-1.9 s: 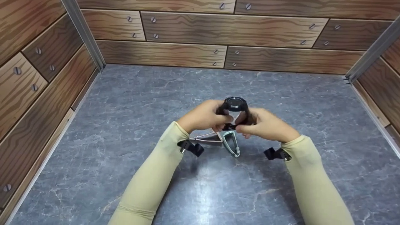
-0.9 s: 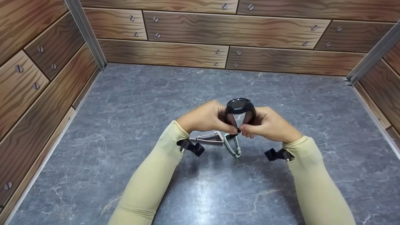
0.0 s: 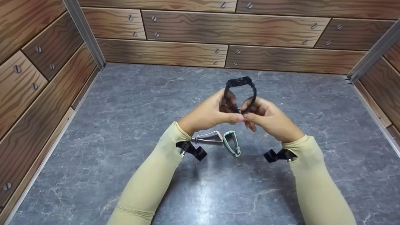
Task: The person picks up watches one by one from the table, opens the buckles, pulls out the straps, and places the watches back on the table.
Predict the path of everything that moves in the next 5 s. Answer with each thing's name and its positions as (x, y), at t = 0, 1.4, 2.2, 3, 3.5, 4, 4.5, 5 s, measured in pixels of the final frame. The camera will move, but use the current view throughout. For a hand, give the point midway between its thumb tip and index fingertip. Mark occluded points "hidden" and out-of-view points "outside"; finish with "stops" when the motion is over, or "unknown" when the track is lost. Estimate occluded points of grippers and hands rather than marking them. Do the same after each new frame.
black digital watch: (240, 92) (243, 100) (242, 101) (255, 92) (261, 103) (259, 112) (256, 112) (247, 106)
left hand: (244, 114) (244, 124) (239, 129) (251, 114) (247, 116) (246, 123) (245, 122) (243, 127)
right hand: (246, 117) (248, 121) (240, 123) (251, 115) (250, 116) (253, 118) (260, 119) (248, 119)

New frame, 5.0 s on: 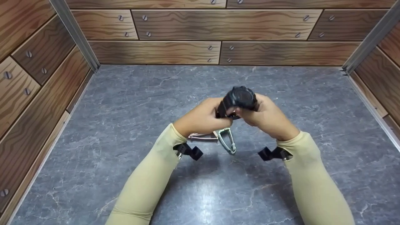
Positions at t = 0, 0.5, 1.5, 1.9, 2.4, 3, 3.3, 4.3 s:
black digital watch: (239, 102) (240, 91) (229, 100) (226, 112) (227, 122) (226, 123) (227, 124) (225, 119)
left hand: (236, 123) (235, 106) (234, 103) (237, 107) (234, 113) (238, 117) (239, 111) (241, 106)
right hand: (241, 115) (236, 115) (245, 110) (237, 107) (240, 117) (245, 116) (242, 111) (243, 108)

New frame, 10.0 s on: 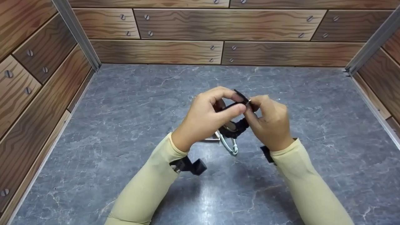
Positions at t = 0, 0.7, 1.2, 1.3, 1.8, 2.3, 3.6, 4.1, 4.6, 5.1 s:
black digital watch: (234, 123) (229, 124) (229, 125) (230, 126) (230, 124) (231, 125) (236, 133) (246, 134) (242, 130) (235, 127)
left hand: (248, 109) (247, 110) (246, 110) (244, 108) (240, 105) (243, 107) (239, 120) (231, 116) (231, 120) (232, 112)
right hand: (252, 107) (249, 108) (247, 109) (247, 108) (247, 108) (251, 110) (244, 117) (259, 107) (252, 111) (248, 120)

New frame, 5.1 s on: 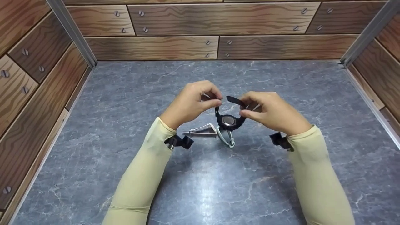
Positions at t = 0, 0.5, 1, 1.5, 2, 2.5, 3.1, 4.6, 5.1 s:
black digital watch: (229, 119) (238, 115) (237, 103) (235, 108) (236, 113) stops
pink strap watch: (202, 131) (202, 131) (202, 131) (202, 131) (202, 131) (208, 126) (211, 104) (217, 93) (217, 90)
left hand: (227, 105) (228, 106) (217, 121) (216, 126) (212, 129) (212, 130) (220, 116) (233, 107) (231, 107)
right hand: (244, 113) (247, 111) (248, 111) (249, 122) (245, 121) (239, 121) (230, 111) stops

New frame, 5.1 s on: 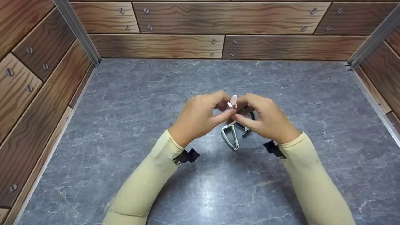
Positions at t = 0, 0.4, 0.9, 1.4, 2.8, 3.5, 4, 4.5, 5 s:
pink strap watch: (233, 106) (230, 108) (232, 110) (232, 107) (235, 115) (237, 113) (236, 111) (235, 114) (231, 112)
left hand: (238, 111) (232, 114) (237, 112) (241, 106) (244, 114) (246, 114) (243, 113) (235, 116) (237, 117)
right hand: (237, 115) (238, 109) (239, 113) (244, 107) (240, 118) (241, 114) (240, 114) (240, 114) (236, 117)

